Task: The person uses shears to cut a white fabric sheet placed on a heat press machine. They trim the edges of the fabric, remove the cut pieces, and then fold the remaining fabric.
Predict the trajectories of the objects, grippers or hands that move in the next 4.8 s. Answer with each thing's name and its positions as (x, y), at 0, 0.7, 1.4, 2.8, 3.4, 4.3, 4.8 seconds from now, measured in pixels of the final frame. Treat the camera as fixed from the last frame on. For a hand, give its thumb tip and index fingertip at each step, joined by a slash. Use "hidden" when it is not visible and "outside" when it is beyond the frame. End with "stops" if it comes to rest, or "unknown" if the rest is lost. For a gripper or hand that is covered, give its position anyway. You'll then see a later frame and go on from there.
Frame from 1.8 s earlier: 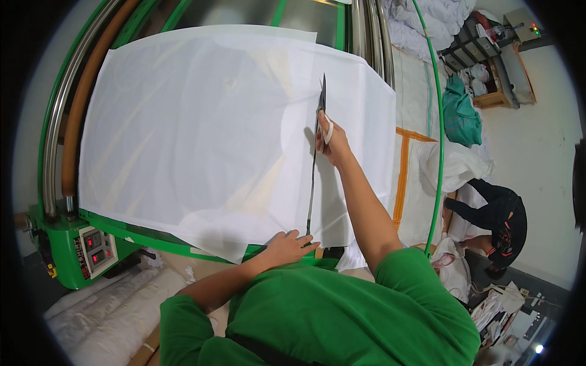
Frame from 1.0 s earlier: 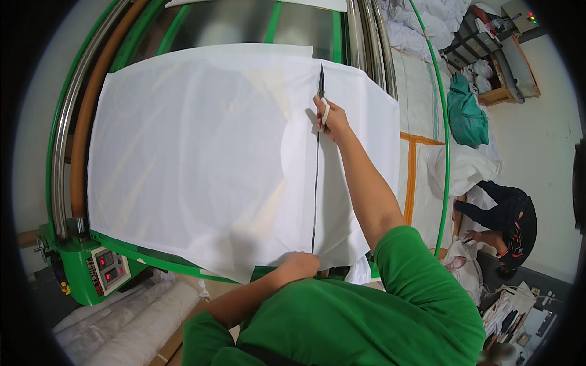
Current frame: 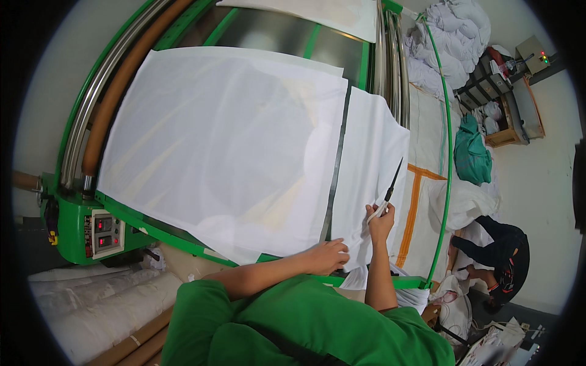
white-handled shears: (387, 195) (352, 250) (357, 248) (335, 236) stops
large white fabric sheet: (229, 148) (229, 148) (229, 148) (229, 148) (223, 144) (278, 115) (283, 107)
narrow white fabric piece: (368, 174) (318, 248) (340, 245) (341, 252) stops
purple and yellow printed transfer paper: (233, 246) (233, 246) (233, 246) (185, 274) (180, 284) (172, 300) (90, 225)
left hand: (342, 263)/(342, 259) (288, 266)/(289, 258) (187, 222)/(192, 219) (161, 331)/(163, 324) unknown
right hand: (367, 206)/(384, 203) (335, 253)/(353, 243) (347, 265)/(364, 255) (332, 196)/(346, 187) (321, 116)/(338, 115) (396, 89)/(414, 86) (334, 185)/(352, 171)

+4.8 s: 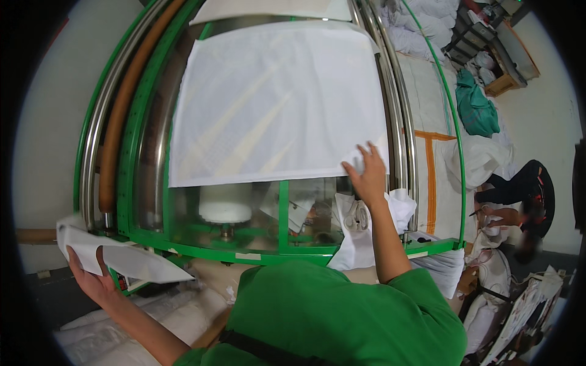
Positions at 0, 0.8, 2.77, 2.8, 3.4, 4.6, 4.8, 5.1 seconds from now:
narrow white fabric piece: (362, 233) (377, 227) (229, 164) (229, 164) (229, 164) (259, 147) (234, 190) (267, 296)
purple and yellow printed transfer paper: (119, 258) (172, 216) (136, 220) (124, 216) (157, 202) (169, 187) stops
left hand: (69, 251)/(72, 240) (156, 249)/(162, 228) (86, 221)/(86, 196) (80, 218)/(81, 193) (177, 280)/(178, 270) (195, 225)/(171, 218) (237, 211)/(153, 118) (110, 238)/(94, 150)
right hand: (346, 164)/(360, 147) (370, 257)/(376, 249) (201, 263)/(196, 209) (189, 257)/(188, 201) (207, 152)/(199, 149) (305, 57)/(307, 59) (228, 104)/(235, 78) unknown

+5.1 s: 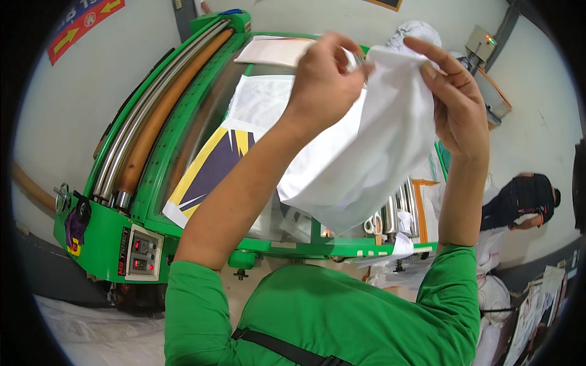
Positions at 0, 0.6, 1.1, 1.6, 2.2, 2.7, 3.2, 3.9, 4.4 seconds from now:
narrow white fabric piece: (375, 146) (321, 208) (324, 199) (318, 222) (240, 255) (205, 194) (229, 203) (222, 190) (223, 193)
left hand: (375, 66)/(357, 55) (299, 147)/(287, 108) (239, 203)/(248, 171) (208, 255)/(205, 253) (127, 277)/(127, 270) (129, 238)/(133, 236) (169, 253)/(171, 254) (158, 246)/(160, 244) (150, 211)/(152, 203)
right hand: (420, 66)/(403, 35) (433, 59)/(410, 35) (461, 31)/(436, 21) (472, 27)/(466, 27) (437, 96)/(432, 94) (303, 54)/(305, 54) (255, 135)/(257, 133) (258, 129)/(261, 129) (326, 132)/(331, 129)

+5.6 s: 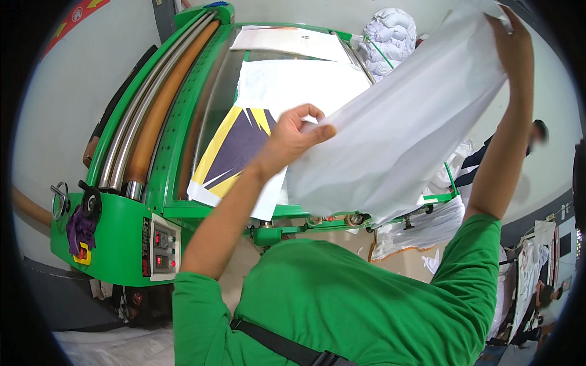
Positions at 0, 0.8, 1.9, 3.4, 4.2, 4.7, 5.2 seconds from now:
narrow white fabric piece: (403, 133) (354, 72) (278, 62) (255, 166) (254, 180) (258, 174) (269, 73)
right hand: (489, 14)/(492, 4) (524, 50)/(532, 58) (484, 44)/(485, 45) (321, 229)/(321, 225) (321, 160)/(322, 161) (330, 162)/(331, 161) (414, 84)/(420, 81)

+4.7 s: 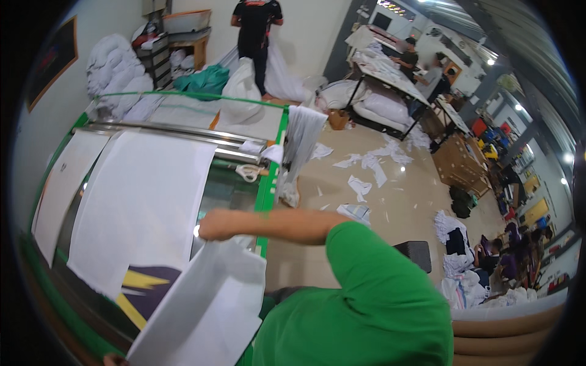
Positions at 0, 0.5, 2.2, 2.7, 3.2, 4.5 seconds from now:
narrow white fabric piece: (206, 311) (130, 253) (88, 194) (82, 200) (86, 212) (155, 275)
right hand: (215, 235)/(214, 233) (215, 114)/(217, 103) outside outside outside (244, 227)/(241, 225)

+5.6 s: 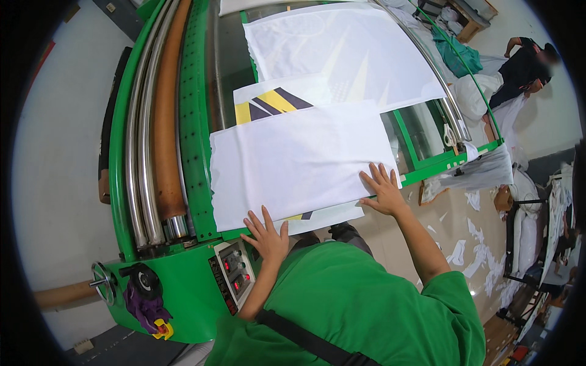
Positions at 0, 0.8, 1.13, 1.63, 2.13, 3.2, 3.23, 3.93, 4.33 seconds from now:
white-handled shears: (449, 134) (447, 130) (442, 129) (440, 166) (284, 269) (246, 267) (245, 267) (245, 261) (243, 261)
narrow white fabric piece: (300, 165) (297, 165) (297, 165) (297, 165) (304, 152) (308, 148) stops
left hand: (285, 223)/(261, 208) (296, 199)/(278, 177) (296, 199)/(276, 178) (351, 174)/(338, 149) (249, 215)/(245, 208) (238, 221)/(239, 222) (237, 221)/(239, 222) (236, 214)/(239, 217) (236, 213)/(239, 217)
right hand: (360, 202)/(363, 173) (440, 143)/(444, 135) (439, 140)/(441, 135) (445, 169)/(437, 167) (300, 272)/(296, 250) (247, 266)/(256, 246) (247, 266)/(256, 246) (245, 261)/(255, 241) (246, 259)/(255, 240)

